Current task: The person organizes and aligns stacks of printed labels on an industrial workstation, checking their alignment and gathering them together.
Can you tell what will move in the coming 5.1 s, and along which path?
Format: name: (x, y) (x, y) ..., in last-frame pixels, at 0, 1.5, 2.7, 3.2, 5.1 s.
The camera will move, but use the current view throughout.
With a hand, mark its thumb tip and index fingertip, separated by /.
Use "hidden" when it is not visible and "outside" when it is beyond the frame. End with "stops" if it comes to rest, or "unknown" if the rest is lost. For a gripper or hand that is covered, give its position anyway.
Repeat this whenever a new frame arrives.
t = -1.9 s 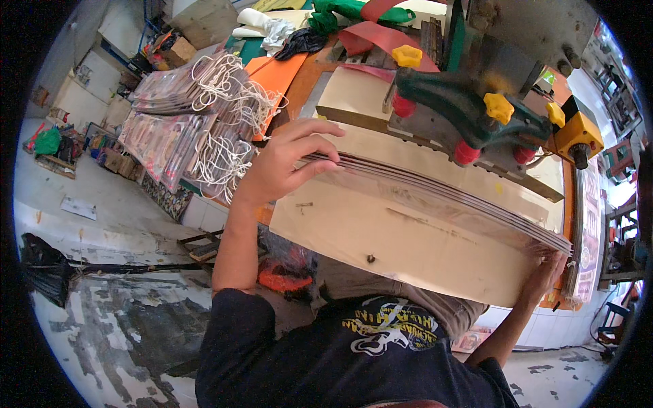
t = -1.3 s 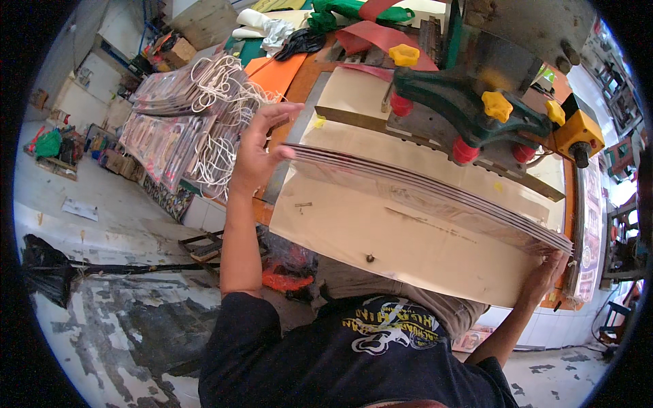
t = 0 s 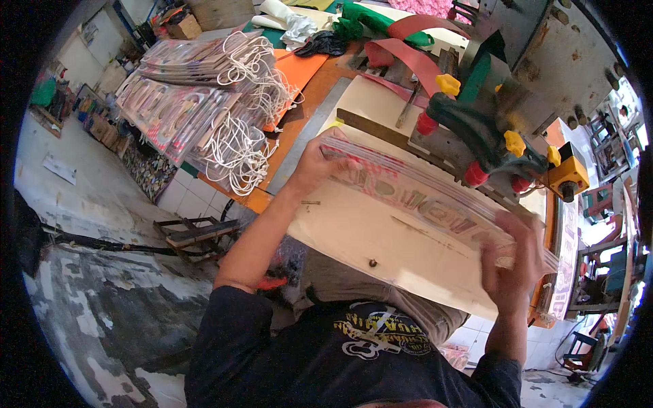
stack of printed Mahsuri label strips: (428, 196) (408, 202) (407, 198) (445, 182) (467, 218)
left hand: (356, 165)/(347, 150) (359, 161)/(354, 140) (356, 158)/(351, 140) (354, 154)/(350, 136) (307, 155)/(323, 148)
right hand: (489, 239)/(502, 218) (352, 146)/(355, 138) (342, 130)/(347, 124) (337, 129)/(340, 124) (559, 276)/(569, 261)

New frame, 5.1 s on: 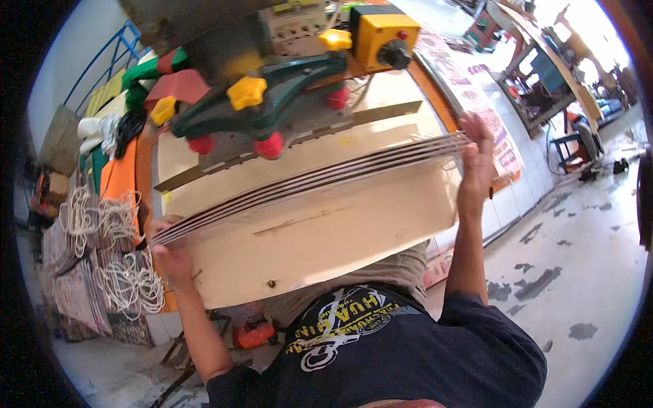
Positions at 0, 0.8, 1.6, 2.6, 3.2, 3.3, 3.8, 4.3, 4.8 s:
stack of printed Mahsuri label strips: (306, 184) (305, 188) (311, 204) (314, 236) (316, 240) (318, 239) stops
left hand: (157, 254)/(170, 229) (158, 257)/(170, 228) (150, 238)/(162, 232) (186, 252)/(159, 235) (306, 255)/(296, 232) stops
right hand: (471, 145)/(476, 116) (447, 163)/(434, 142) (458, 152)/(441, 153) (429, 180)/(446, 148) (342, 284)/(340, 240) (345, 284)/(336, 234) (361, 273)/(349, 212) (413, 183)/(430, 131) (472, 156)/(503, 123)

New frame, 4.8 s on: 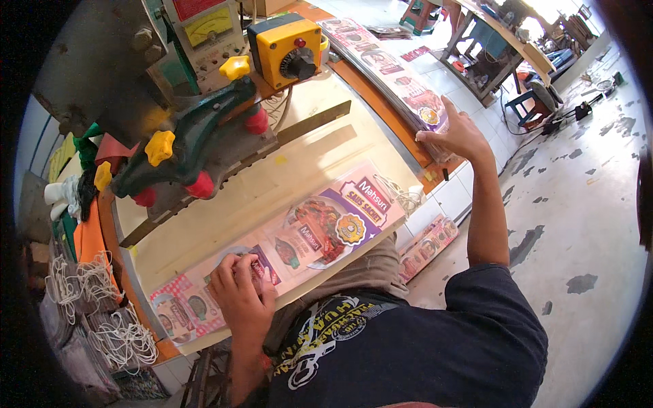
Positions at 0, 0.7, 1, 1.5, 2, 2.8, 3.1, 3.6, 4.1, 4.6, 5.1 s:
thin bundle of printed Mahsuri label strips: (388, 66) (388, 66) (388, 66) (388, 66) (388, 66) (388, 66) (394, 61) (406, 42) (427, 29) (426, 27) (436, 62)
left hand: (266, 280)/(250, 259) (311, 294)/(273, 233) (307, 303)/(288, 225) (298, 296)/(295, 226) (300, 299)/(298, 232) (301, 302)/(297, 236) (312, 301)/(299, 238) (321, 309)/(294, 236) (322, 299)/(289, 230) (316, 288)/(287, 229) (316, 284)/(283, 229)
right hand: (418, 141)/(446, 99) (419, 139)/(445, 104) (419, 140)/(445, 105) (419, 139)/(443, 104) (418, 138)/(443, 106) (420, 134)/(446, 103) (426, 131)/(451, 95) (433, 132)/(470, 93) (435, 146)/(487, 119) (428, 156)/(483, 131) (422, 178)/(471, 158)

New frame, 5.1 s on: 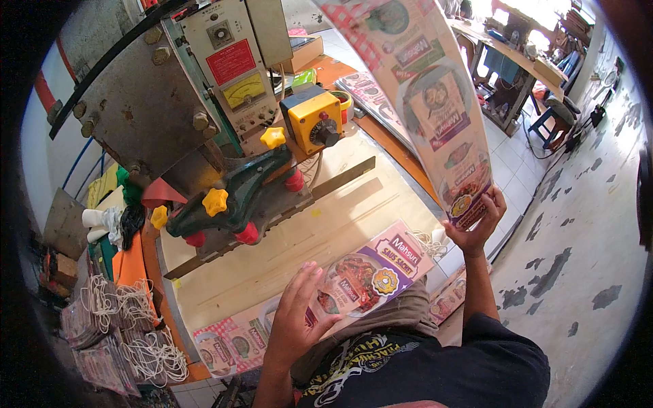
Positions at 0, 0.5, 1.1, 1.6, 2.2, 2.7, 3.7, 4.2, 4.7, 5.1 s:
thin bundle of printed Mahsuri label strips: (439, 117) (416, 161) (430, 168) (313, 271) (252, 264) (261, 275) (272, 284) (261, 282) (259, 276) (278, 266)
left hand: (345, 319)/(318, 271) (347, 327)/(319, 268) (335, 340)/(316, 248) (243, 345)/(239, 293) (194, 332)/(190, 306) (197, 329)/(194, 307) (207, 331)/(208, 311) (201, 332)/(201, 311) (196, 333)/(195, 312) (180, 342)/(179, 323)
right hand: (444, 221)/(487, 196) (442, 239)/(482, 211) (460, 243)/(496, 217) (440, 255)/(467, 206) (401, 205)/(397, 156) (404, 178)/(387, 167) (370, 205)/(379, 199) (377, 187)/(381, 162) (381, 194)/(369, 201) (401, 178)/(390, 185)

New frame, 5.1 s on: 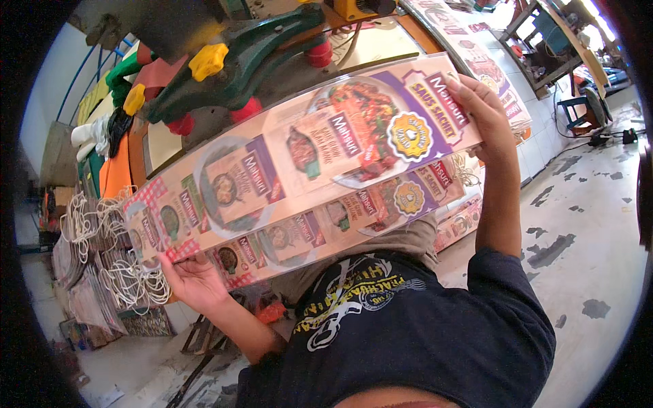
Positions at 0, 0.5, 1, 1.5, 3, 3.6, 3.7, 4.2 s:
thin bundle of printed Mahsuri label strips: (281, 161) (311, 153) (331, 143) (329, 144) (291, 143) (296, 147) stops
left hand: (160, 259)/(160, 236) (154, 265)/(157, 239) (157, 264)/(166, 240) (162, 263)/(180, 246) (178, 225)/(175, 220) (165, 223)/(165, 215) stops
right hand: (453, 81)/(434, 87) (484, 81)/(471, 71) (486, 80)/(473, 73) (487, 80)/(474, 75) (439, 103)/(442, 101) (432, 101)/(427, 91) (432, 100)/(426, 92) (434, 93)/(426, 96)

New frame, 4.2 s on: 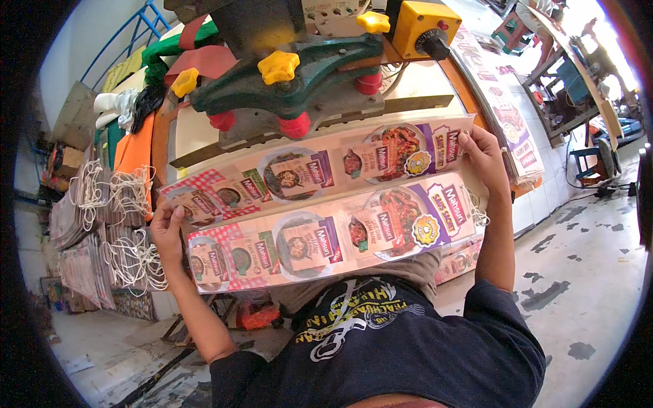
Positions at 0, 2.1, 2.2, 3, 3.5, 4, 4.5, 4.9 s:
left hand: (178, 207)/(179, 203) (185, 204)/(187, 207) (185, 204)/(188, 206) (188, 207)/(178, 184) (190, 204)/(181, 183) (193, 204)/(189, 187) (192, 200)/(189, 183) (187, 194)/(188, 182)
right hand: (461, 135)/(453, 137) (453, 136)/(455, 145) (452, 135)/(455, 146) (445, 138)/(451, 141) (444, 137)/(453, 142) (441, 135)/(452, 139) (437, 132)/(435, 121) (436, 132)/(432, 121)

